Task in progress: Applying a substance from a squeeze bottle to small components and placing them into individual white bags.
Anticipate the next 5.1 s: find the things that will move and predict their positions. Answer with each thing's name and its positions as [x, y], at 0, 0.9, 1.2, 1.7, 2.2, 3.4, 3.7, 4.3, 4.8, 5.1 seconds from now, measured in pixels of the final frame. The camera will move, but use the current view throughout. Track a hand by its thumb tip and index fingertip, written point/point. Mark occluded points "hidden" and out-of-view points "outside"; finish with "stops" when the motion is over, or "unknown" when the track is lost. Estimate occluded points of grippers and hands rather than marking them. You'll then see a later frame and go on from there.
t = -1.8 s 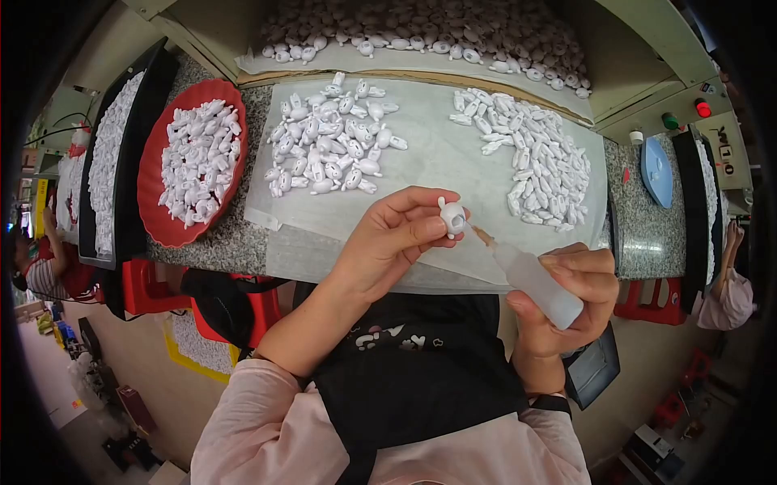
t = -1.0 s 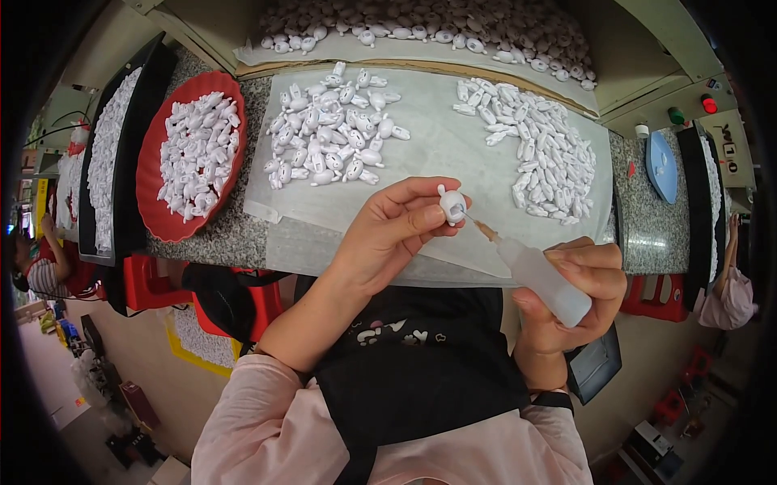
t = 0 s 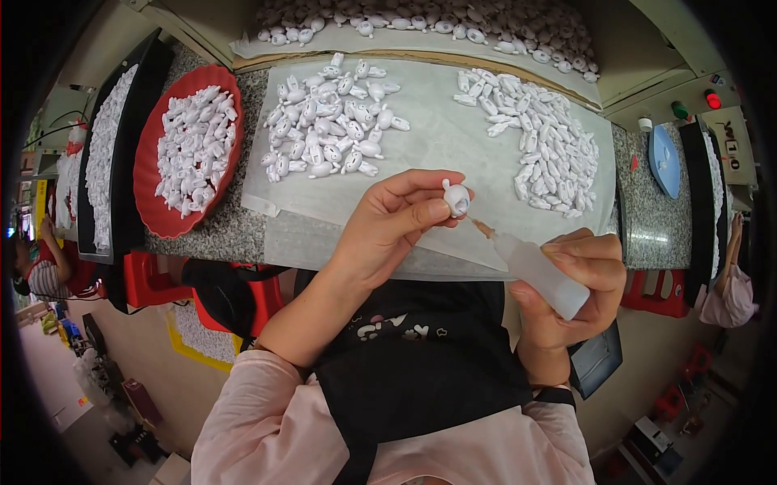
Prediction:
translucent squeeze bottle with needle tip: [541, 275] [503, 130] [527, 130] [534, 241] [527, 249] [523, 238] [520, 238] [516, 315] [533, 264] [535, 253]
white toy rabbit head: [456, 199] [377, 182] [398, 182] [447, 202] [451, 209] [452, 222] [451, 224] [468, 229] [470, 212] [472, 219]
white toy rabbit body: hidden hidden hidden [479, 211] [475, 217] [472, 225] [471, 227] [483, 244] [489, 225] [492, 225]
left hand: [439, 206]/[455, 176] [361, 186]/[376, 160] [380, 189]/[397, 161] [440, 218]/[444, 183] [441, 227]/[450, 192] [442, 237]/[453, 208] [441, 237]/[452, 210] [451, 234]/[466, 221] [452, 223]/[468, 200] [459, 230]/[473, 211]
right hand: [494, 286]/[560, 260] [505, 138]/[503, 121] [517, 139]/[515, 123] [490, 227]/[495, 206] [485, 230]/[489, 219] [482, 241]/[488, 225] [479, 238]/[487, 228] [487, 255]/[497, 247] [488, 240]/[504, 225] [490, 236]/[503, 226]

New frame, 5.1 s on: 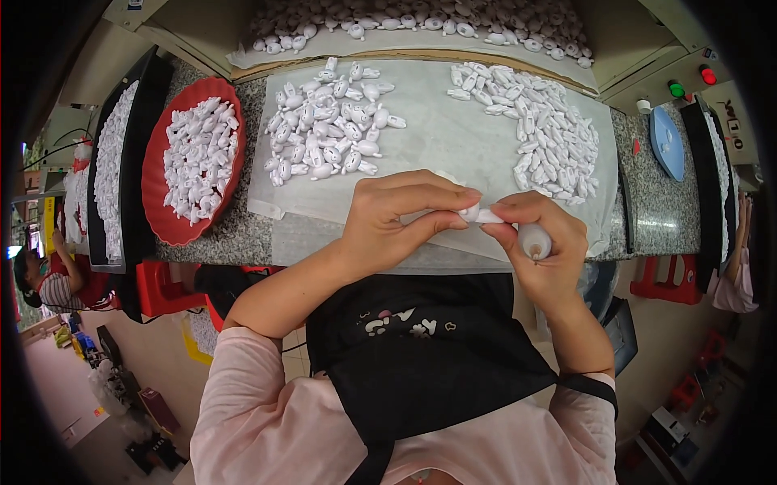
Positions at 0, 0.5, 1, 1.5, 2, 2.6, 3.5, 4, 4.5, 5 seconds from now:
translucent squeeze bottle with needle tip: [534, 241] [540, 214] [529, 232] [558, 195] [536, 199] [599, 208] [557, 257] [554, 259] [552, 260] [547, 264]
white toy rabbit head: [469, 211] [468, 194] [468, 205] [403, 136] [394, 143] stops
white toy rabbit body: [489, 216] [488, 195] [487, 211] [419, 154] [400, 157] stops
white toy rabbit head: hidden hidden hidden hidden hidden [422, 153] [457, 191] stops
left hand: [458, 222]/[469, 202] [451, 197]/[470, 171] [456, 215]/[471, 190] [407, 143]/[412, 120] outside [422, 168]/[441, 133] [442, 195]/[458, 172] [440, 196]/[459, 173] [443, 199]/[458, 171] [445, 203]/[459, 172]
right hand: [489, 227]/[500, 216] [494, 207]/[502, 196] [488, 224]/[496, 209] [519, 190]/[527, 163] [516, 199]/[532, 169] [597, 226]/[602, 190] [503, 285]/[575, 239] unknown

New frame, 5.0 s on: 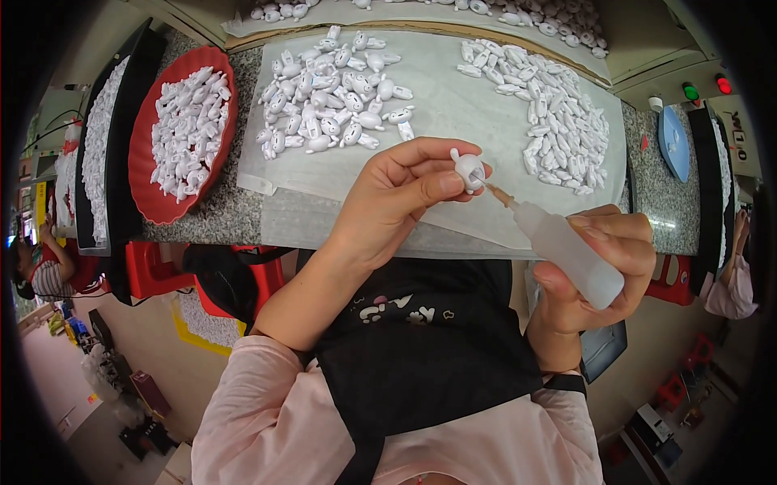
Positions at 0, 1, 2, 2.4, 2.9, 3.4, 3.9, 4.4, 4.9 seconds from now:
translucent squeeze bottle with needle tip: [569, 255] [632, 202] [582, 209] [560, 228] [551, 229] [557, 239] [560, 236] [565, 200] [568, 177]
white toy rabbit head: [470, 171] [446, 151] [446, 170] [473, 183] [477, 187] [481, 203] [486, 205] [495, 187] [503, 186]
white toy rabbit body: hidden hidden [543, 178] [506, 195] [499, 195] [505, 209] [509, 211] [516, 191] [525, 184]
left hand: [456, 181]/[472, 149] [429, 160]/[449, 133] [433, 181]/[442, 150] [462, 199]/[468, 164] [460, 201]/[470, 168] [464, 211]/[478, 186] [469, 212]/[485, 188] [487, 202]/[496, 173] [500, 200]/[505, 177]
right hand: [507, 275]/[590, 236] [603, 209]/[650, 188] [545, 191]/[550, 170] [517, 215]/[521, 186] [511, 218]/[513, 186] [506, 227]/[516, 204] [513, 230]/[520, 208] [522, 203]/[529, 191] [527, 197]/[533, 189]

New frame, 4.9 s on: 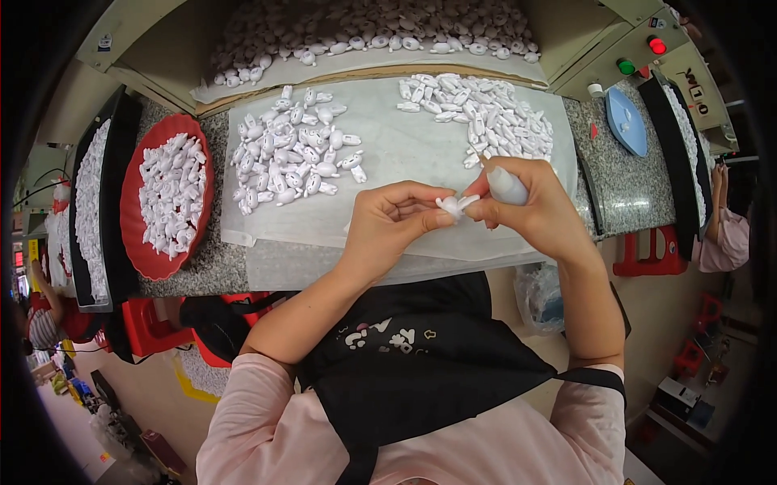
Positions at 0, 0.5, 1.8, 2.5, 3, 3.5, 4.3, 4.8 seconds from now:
translucent squeeze bottle with needle tip: [506, 186] [522, 271] [589, 248] [615, 238] [649, 205] [658, 219] [628, 234] [610, 254]
white toy rabbit head: [449, 207] [482, 203] [562, 222] [521, 200] [621, 179] [628, 187] [597, 210] [569, 230]
white toy rabbit body: [467, 201] [496, 220] [573, 230] [530, 206] [627, 173] [638, 184] [609, 215] [588, 237]
left hand: [448, 221]/[450, 199] [466, 213]/[482, 190] [553, 225]/[564, 215] [518, 210]/[522, 191] [620, 175]/[620, 165] [631, 186]/[627, 168] [591, 216]/[596, 201] [562, 241]/[573, 223]
right hand: [471, 213]/[476, 204] [502, 227]/[514, 224] [575, 240]/[582, 230] [599, 227]/[603, 220] [639, 193]/[642, 186] [651, 203]/[654, 198] [612, 223]/[612, 217] [588, 250]/[593, 237]

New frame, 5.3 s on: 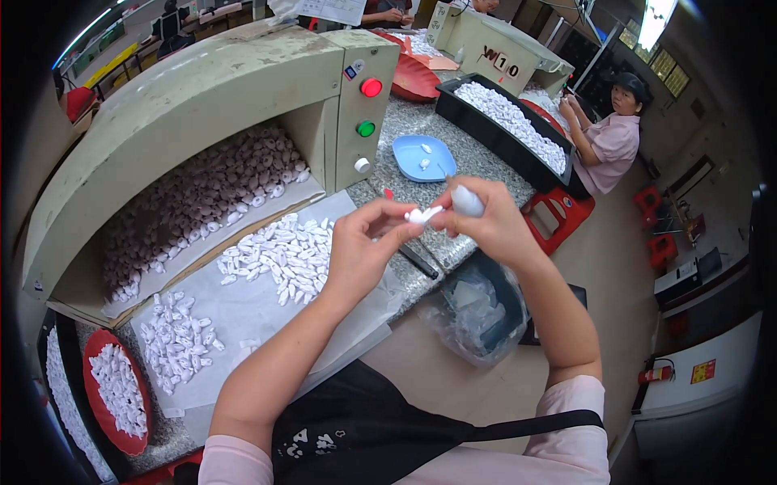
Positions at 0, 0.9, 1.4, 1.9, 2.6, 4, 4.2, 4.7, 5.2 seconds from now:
translucent squeeze bottle with needle tip: [466, 202] [425, 290] [362, 328] [364, 323] [336, 336] [356, 322] [354, 321] [358, 340] [363, 311]
white toy rabbit head: [416, 217] [351, 298] [321, 338] [304, 338] [295, 347] [305, 308] [308, 311] [311, 338] [306, 312]
white toy rabbit body: [432, 212] [364, 295] [332, 335] [316, 338] [306, 345] [324, 311] [325, 313] [328, 337] [320, 313]
left hand: [416, 229]/[414, 213] [354, 313]/[351, 295] [324, 349]/[318, 332] [306, 350]/[302, 333] [298, 358]/[292, 341] [300, 319]/[303, 298] [302, 320]/[306, 299] [309, 346]/[309, 330] [307, 324]/[307, 306]
right hand: [435, 221]/[438, 213] [395, 307]/[393, 286] [341, 341]/[341, 328] [342, 334]/[343, 327] [312, 350]/[314, 345] [327, 321]/[331, 312] [326, 321]/[331, 310] [323, 344]/[330, 333] [335, 323]/[332, 303]

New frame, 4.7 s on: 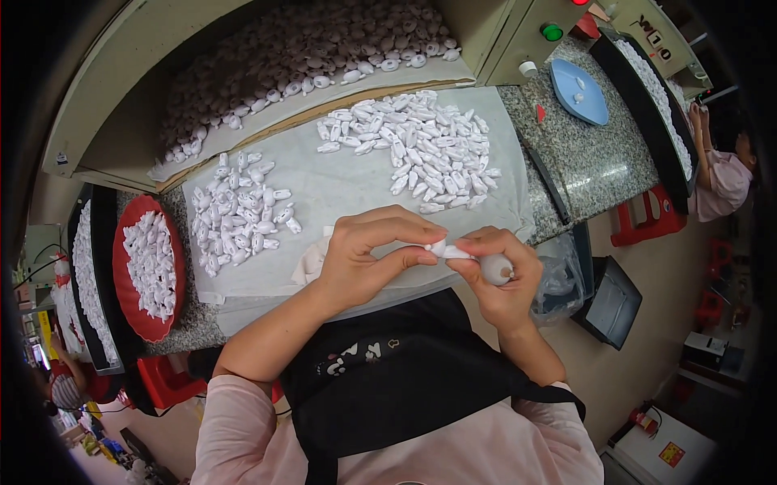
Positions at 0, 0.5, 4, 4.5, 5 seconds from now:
translucent squeeze bottle with needle tip: [495, 268] [507, 234] [459, 233] [459, 234] [477, 225]
white toy rabbit head: [437, 247] [437, 211] hidden hidden hidden
white toy rabbit body: [458, 252] [454, 218] hidden hidden hidden
left hand: [429, 256]/[438, 236] [434, 226]/[440, 203] unknown
right hand: [448, 259]/[463, 248] [468, 236]/[474, 210] [430, 230]/[430, 215] [429, 231]/[430, 215] [448, 230]/[446, 213]

